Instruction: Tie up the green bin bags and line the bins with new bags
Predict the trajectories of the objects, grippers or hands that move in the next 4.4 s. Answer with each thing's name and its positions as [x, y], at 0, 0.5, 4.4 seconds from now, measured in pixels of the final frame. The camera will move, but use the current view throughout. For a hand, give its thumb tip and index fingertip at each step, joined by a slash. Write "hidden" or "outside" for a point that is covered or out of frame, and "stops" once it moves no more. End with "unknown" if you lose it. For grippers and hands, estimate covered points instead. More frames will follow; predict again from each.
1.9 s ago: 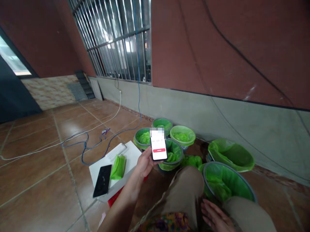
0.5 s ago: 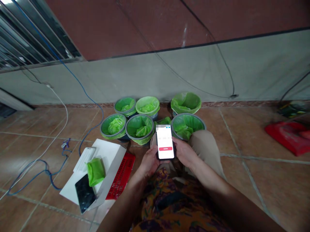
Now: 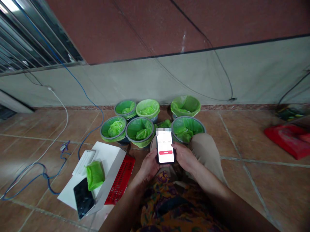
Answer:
smartphone with lit screen: [165, 146] [157, 145] [129, 144]
left hand: [158, 149]/[162, 145] [151, 149]/[156, 145] [132, 158]/[130, 148]
right hand: [170, 145]/[167, 143] [167, 144]/[163, 143] [139, 147]/[138, 146]

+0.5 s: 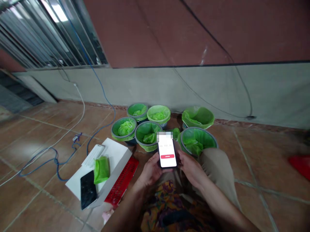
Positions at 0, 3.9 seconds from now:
smartphone with lit screen: [167, 151] [139, 145]
left hand: [160, 154]/[165, 151] [140, 159]/[139, 149]
right hand: [178, 152]/[173, 150] [148, 150]/[147, 149]

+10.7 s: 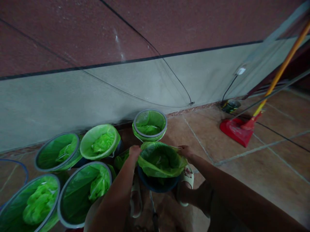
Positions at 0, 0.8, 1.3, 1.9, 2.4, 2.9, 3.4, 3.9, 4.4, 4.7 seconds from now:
filled green drawstring bin bag: [161, 160] [162, 166] [159, 161] [160, 163] [156, 165] [154, 165] [152, 166] [158, 160] [158, 165] [164, 174]
left hand: [141, 150]/[143, 150] [146, 154]/[144, 152] [137, 145]/[138, 145] [164, 151]/[164, 146] [173, 150]/[174, 154] [168, 152]/[169, 150] [169, 152]/[169, 150] [144, 148]/[141, 145] [134, 161]/[134, 162] [145, 149]/[145, 149]
right hand: [177, 153]/[175, 150] [171, 144]/[175, 147] [182, 144]/[178, 143] [175, 147]/[172, 143] [169, 152]/[167, 148] [168, 150]/[166, 147] [169, 151]/[163, 148] [176, 139]/[172, 137] [173, 140]/[172, 136] [173, 139]/[171, 135]

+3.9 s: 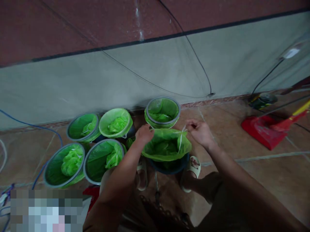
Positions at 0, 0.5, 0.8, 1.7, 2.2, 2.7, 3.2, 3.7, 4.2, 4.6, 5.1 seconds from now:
filled green drawstring bin bag: [166, 145] [166, 148] [172, 154] [169, 152] [174, 157] [167, 153] [169, 154] [169, 154] [169, 151] [168, 152] [168, 155]
left hand: [154, 132]/[151, 130] [144, 143]/[144, 143] [155, 130]/[156, 131] [173, 132]/[173, 137] [180, 147]/[181, 152] [168, 133]/[170, 136] [171, 138]/[174, 138] [169, 132]/[175, 131] [162, 131]/[162, 134] [167, 128]/[167, 133] [173, 142]/[173, 148]
right hand: [188, 127]/[184, 124] [184, 125]/[184, 122] [185, 123]/[183, 120] [181, 120]/[177, 121] [177, 116]/[172, 114] [171, 137]/[172, 142] [173, 132]/[169, 135] [169, 137]/[168, 138] [185, 133]/[184, 136] [174, 131]/[175, 136] [170, 134]/[171, 138]

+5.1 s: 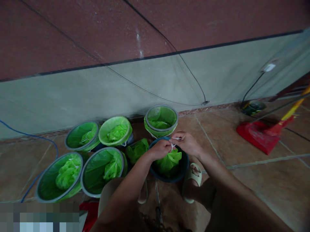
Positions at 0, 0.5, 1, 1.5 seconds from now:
left hand: [173, 148]/[173, 154] [166, 139]/[168, 145] [169, 143]/[175, 143] [166, 135]/[169, 131]

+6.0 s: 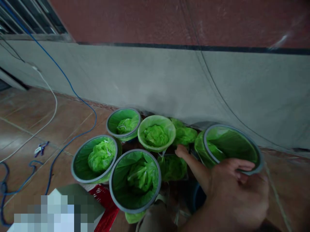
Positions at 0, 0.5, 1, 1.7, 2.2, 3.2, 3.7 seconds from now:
empty green bin bag: [172, 168] [180, 165] [202, 159] outside outside outside outside

